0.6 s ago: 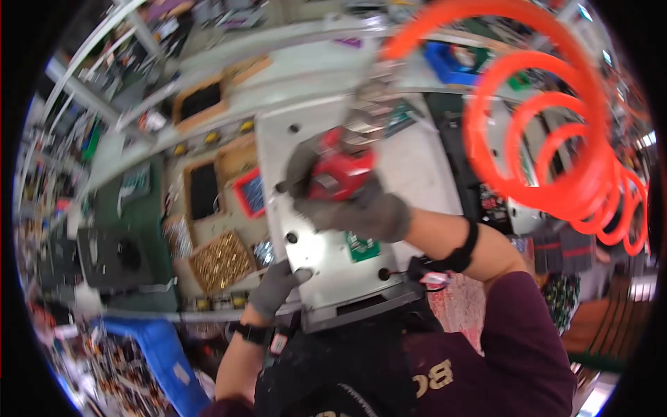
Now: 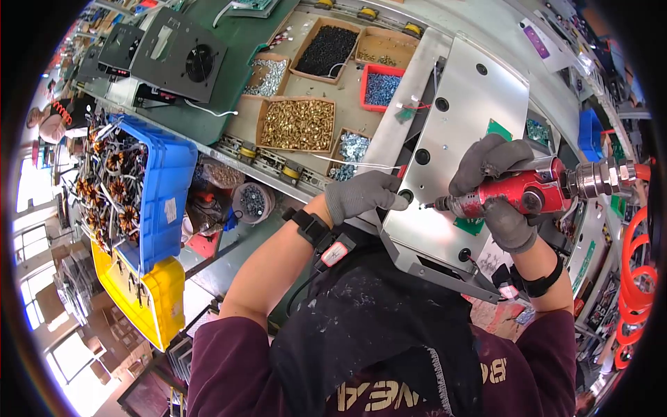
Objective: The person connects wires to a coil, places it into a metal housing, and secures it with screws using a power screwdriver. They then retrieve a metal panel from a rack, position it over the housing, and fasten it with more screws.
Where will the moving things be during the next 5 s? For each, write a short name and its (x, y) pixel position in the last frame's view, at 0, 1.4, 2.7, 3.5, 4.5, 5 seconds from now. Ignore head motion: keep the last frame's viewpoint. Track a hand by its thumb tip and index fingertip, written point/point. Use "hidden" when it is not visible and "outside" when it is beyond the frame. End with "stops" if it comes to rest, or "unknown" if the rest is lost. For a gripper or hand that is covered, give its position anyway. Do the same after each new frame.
red pneumatic screwdriver: (523, 192) (507, 284) hidden hidden (526, 344) (526, 344)
metal housing with silver panel and green circuit board: (464, 156) (462, 160) (490, 145) (498, 143) (555, 188) (548, 189)
white wire with connector: (356, 164) (356, 164) (356, 164) hidden hidden (392, 114)
left hand: (405, 204)/(408, 199) (416, 213)/(414, 196) (370, 100)/(372, 106) (334, 70)/(336, 63) (376, 167)/(381, 163) (400, 114)/(419, 114)
right hand: (478, 207)/(493, 167) (497, 278)/(510, 275) (512, 257)/(519, 247) (514, 257)/(520, 248) (522, 271)/(531, 270) (519, 270)/(528, 269)

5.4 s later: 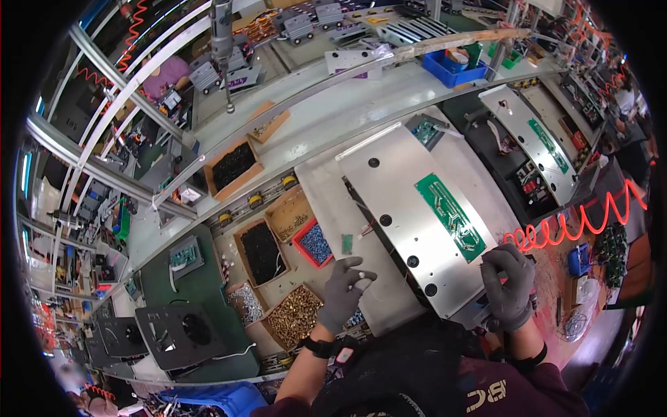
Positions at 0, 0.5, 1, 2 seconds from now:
metal housing with silver panel and green circuit board: (419, 217) (415, 229) (418, 226) (410, 232)
white wire with connector: (363, 284) (401, 276) (400, 281) hidden
left hand: (369, 280)/(371, 272) (402, 275)/(404, 268) (409, 264)/(414, 262) (411, 265)/(394, 249)

